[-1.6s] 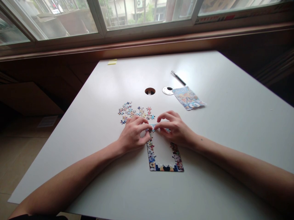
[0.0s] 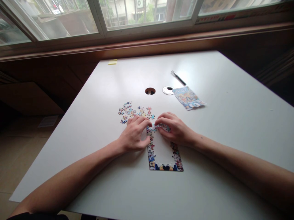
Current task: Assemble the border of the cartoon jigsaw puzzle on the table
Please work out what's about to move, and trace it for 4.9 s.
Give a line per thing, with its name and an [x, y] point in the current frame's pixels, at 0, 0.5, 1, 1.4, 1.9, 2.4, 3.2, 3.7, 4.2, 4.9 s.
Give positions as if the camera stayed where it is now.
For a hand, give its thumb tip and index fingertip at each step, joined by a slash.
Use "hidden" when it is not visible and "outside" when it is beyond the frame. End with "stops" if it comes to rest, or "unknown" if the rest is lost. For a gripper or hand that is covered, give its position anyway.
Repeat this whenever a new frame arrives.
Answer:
left hand: [148, 136]/[152, 128] [150, 139]/[153, 126] [153, 147]/[152, 127] [153, 147]/[151, 127] [154, 147]/[151, 127] [130, 118]/[129, 119] [116, 111]/[114, 114] [115, 110]/[114, 114] [116, 109]/[114, 112] [121, 112]/[120, 113]
right hand: [161, 128]/[156, 127] [161, 127]/[156, 126] [157, 128]/[155, 126] [157, 128]/[155, 126] [156, 128]/[154, 126] [162, 120]/[160, 120] [164, 118]/[166, 118] stops

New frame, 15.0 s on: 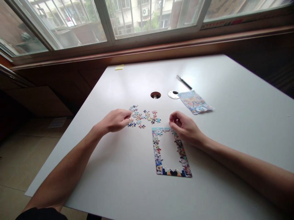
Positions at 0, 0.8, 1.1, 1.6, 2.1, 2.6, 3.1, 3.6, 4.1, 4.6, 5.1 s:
light blue patterned jigsaw piece: hidden hidden hidden hidden [139, 119] [139, 119] [139, 119] [139, 119] [140, 119] [143, 122] [154, 125]
left hand: [125, 121]/[123, 119] [126, 120]/[123, 120] [125, 121]/[123, 120] [126, 120]/[123, 120] [131, 122]/[133, 123] [134, 121]/[134, 123] [129, 120]/[130, 122] [128, 120]/[127, 121] [138, 121]/[142, 120] [140, 123]/[145, 123] [151, 126]/[153, 126]

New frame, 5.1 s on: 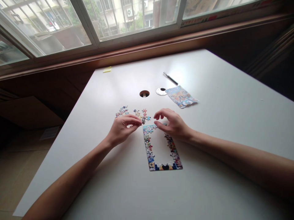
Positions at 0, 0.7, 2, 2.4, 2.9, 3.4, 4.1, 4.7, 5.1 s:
light blue patterned jigsaw piece: [142, 123] [155, 123] [155, 130] [155, 130] [155, 130] [156, 130] [155, 128] [158, 123] [157, 127]
left hand: [140, 125]/[142, 124] [145, 130]/[148, 129] [147, 137]/[154, 134] [149, 137]/[156, 133] [146, 138]/[153, 136] [147, 138]/[155, 134] [147, 137]/[155, 133] [147, 138]/[154, 134] [147, 140]/[158, 129]
right hand: [156, 122]/[156, 120] [159, 123]/[158, 123] [161, 128]/[161, 130] [161, 129]/[161, 130] [161, 129]/[161, 130] [161, 129]/[161, 130] [160, 128]/[160, 129] [162, 125]/[164, 125] [161, 130]/[160, 131]

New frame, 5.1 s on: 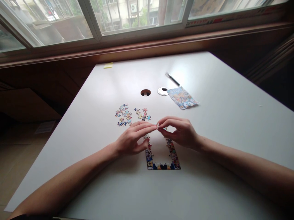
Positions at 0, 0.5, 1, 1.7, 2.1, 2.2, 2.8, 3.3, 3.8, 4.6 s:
light blue patterned jigsaw piece: [158, 126] [152, 131] [154, 140] [159, 126] [158, 127] [158, 127] [156, 128] stops
left hand: [147, 139]/[159, 129] [149, 136]/[151, 136] [150, 141]/[149, 141] [148, 137]/[153, 134] [148, 138]/[153, 135] [148, 138]/[153, 134] [148, 138]/[153, 134] [148, 138]/[153, 134] [149, 138]/[155, 133] [148, 137]/[153, 134]
right hand: [162, 130]/[160, 131] [159, 139]/[155, 137] [160, 141]/[158, 142] [165, 126]/[165, 126] [164, 128]/[160, 127] [164, 127]/[161, 127] [161, 128]/[160, 129] [160, 128]/[160, 130] [161, 129]/[160, 131] [162, 131]/[156, 131]

